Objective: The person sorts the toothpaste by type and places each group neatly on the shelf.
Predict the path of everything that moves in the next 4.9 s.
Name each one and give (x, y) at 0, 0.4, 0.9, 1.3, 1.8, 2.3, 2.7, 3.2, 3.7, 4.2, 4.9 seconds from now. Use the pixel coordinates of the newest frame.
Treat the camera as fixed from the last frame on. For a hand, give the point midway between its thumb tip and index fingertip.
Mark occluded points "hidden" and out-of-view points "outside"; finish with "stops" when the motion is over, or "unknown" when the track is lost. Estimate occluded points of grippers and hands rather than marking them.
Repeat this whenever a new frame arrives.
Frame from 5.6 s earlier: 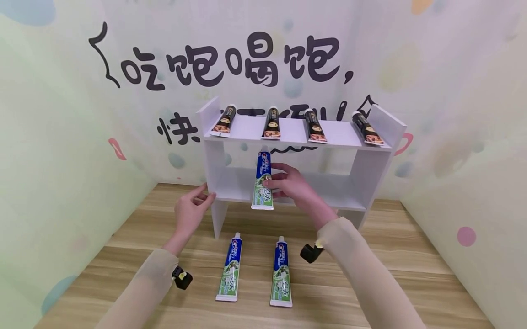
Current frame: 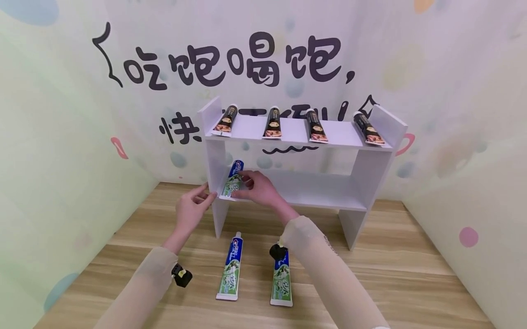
right hand: (234, 183) (241, 180) (251, 200) (260, 224) (278, 243) (281, 255) (279, 261) (276, 265) stops

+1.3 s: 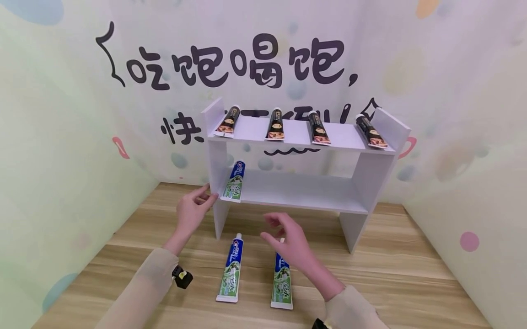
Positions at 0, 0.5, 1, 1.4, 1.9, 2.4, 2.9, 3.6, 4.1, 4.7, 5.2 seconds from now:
blue and green toothpaste tube: (282, 275) (282, 275) (282, 275) (282, 274) (281, 274) (280, 274) (278, 273) (276, 270) (276, 255) (286, 209) (283, 192)
right hand: (262, 225) (279, 245) (281, 257) (280, 263) (276, 267) (274, 266) (276, 264) (276, 265) (277, 254) (287, 209) (286, 193)

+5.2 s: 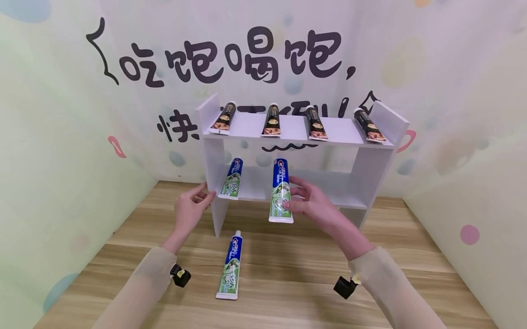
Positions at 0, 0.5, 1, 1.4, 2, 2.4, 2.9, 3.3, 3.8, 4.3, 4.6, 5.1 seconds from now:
blue and green toothpaste tube: (281, 189) (279, 183) (280, 176) (279, 176) (276, 175) (275, 175) (276, 176) (275, 179) stops
right hand: (284, 190) (282, 185) (285, 177) (285, 177) (282, 177) (276, 178) (277, 178) (275, 182) stops

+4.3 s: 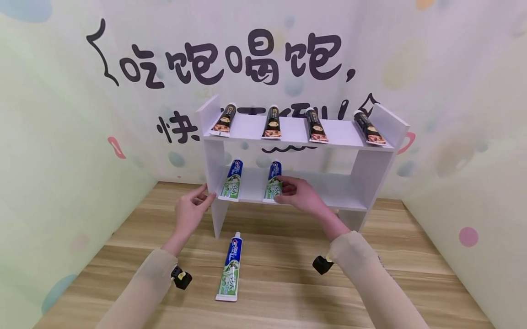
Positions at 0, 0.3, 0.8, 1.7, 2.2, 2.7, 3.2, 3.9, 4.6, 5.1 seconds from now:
right hand: (275, 188) (274, 188) (276, 186) (260, 211) (251, 223) (237, 241) (231, 249) (231, 252) (233, 252) (236, 253)

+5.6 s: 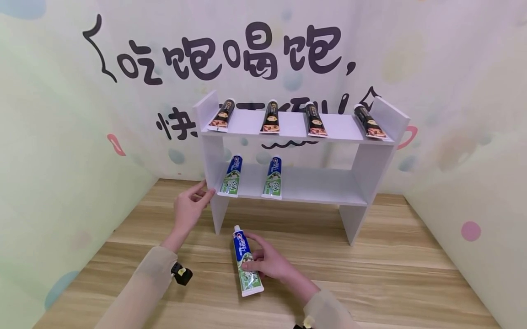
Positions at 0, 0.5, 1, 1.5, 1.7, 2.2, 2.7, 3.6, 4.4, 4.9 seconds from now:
blue and green toothpaste tube: (246, 261) (257, 262) (264, 256) (280, 230) (283, 225) (290, 217) (301, 204) (314, 178) (316, 176) (318, 178)
right hand: (242, 249) (253, 249) (265, 245) (284, 221) (287, 216) (294, 210) (305, 197) (319, 172) stops

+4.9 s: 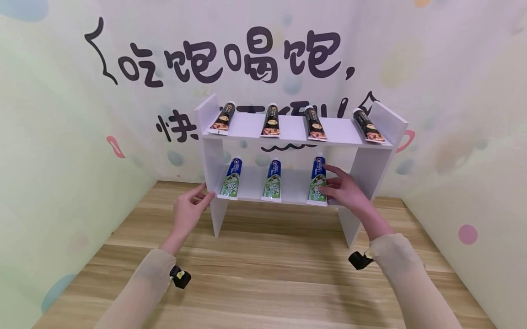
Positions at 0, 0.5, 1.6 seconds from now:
right hand: (320, 176) (318, 181) (320, 188)

